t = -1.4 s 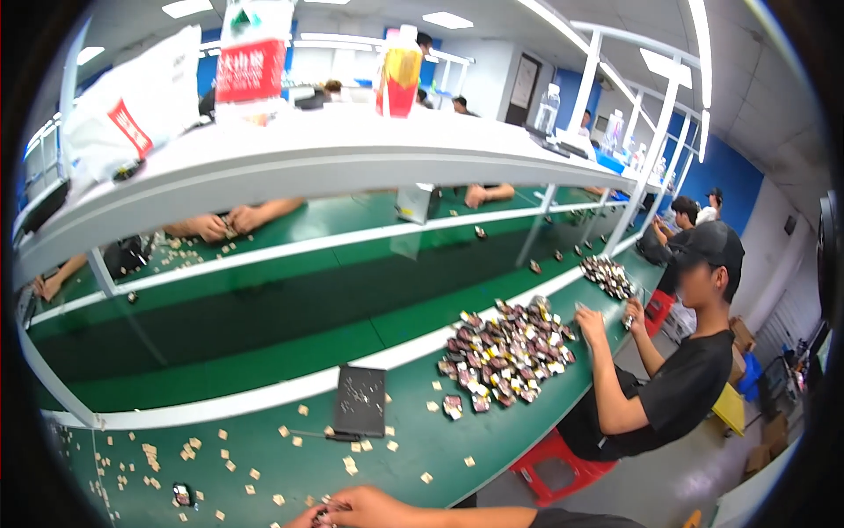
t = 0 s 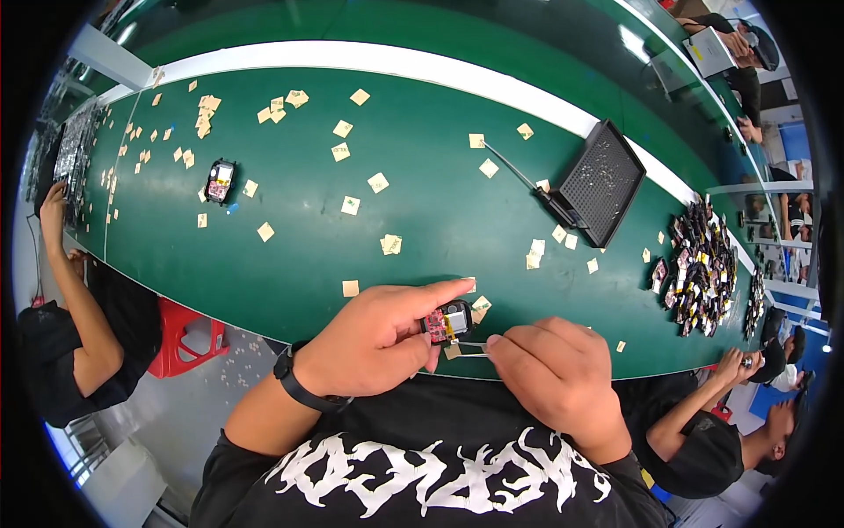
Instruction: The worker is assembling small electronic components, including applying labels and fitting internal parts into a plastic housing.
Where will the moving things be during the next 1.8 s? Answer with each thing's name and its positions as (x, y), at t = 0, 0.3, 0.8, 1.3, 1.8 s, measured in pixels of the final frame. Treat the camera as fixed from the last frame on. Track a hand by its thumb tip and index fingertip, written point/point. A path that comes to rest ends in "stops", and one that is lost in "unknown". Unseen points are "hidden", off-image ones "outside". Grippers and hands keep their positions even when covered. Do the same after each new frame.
thin metal tweezers: (480, 348) (473, 345) (460, 353) (455, 351) (472, 353)
left hand: (416, 342)/(472, 285) (413, 345)/(470, 289) (410, 349)/(468, 295) (399, 355)/(464, 303) (412, 350)/(461, 301)
right hand: (512, 364)/(502, 340) (505, 356)/(494, 336) (485, 361)/(477, 344) (481, 358)/(479, 347) (500, 359)/(494, 337)

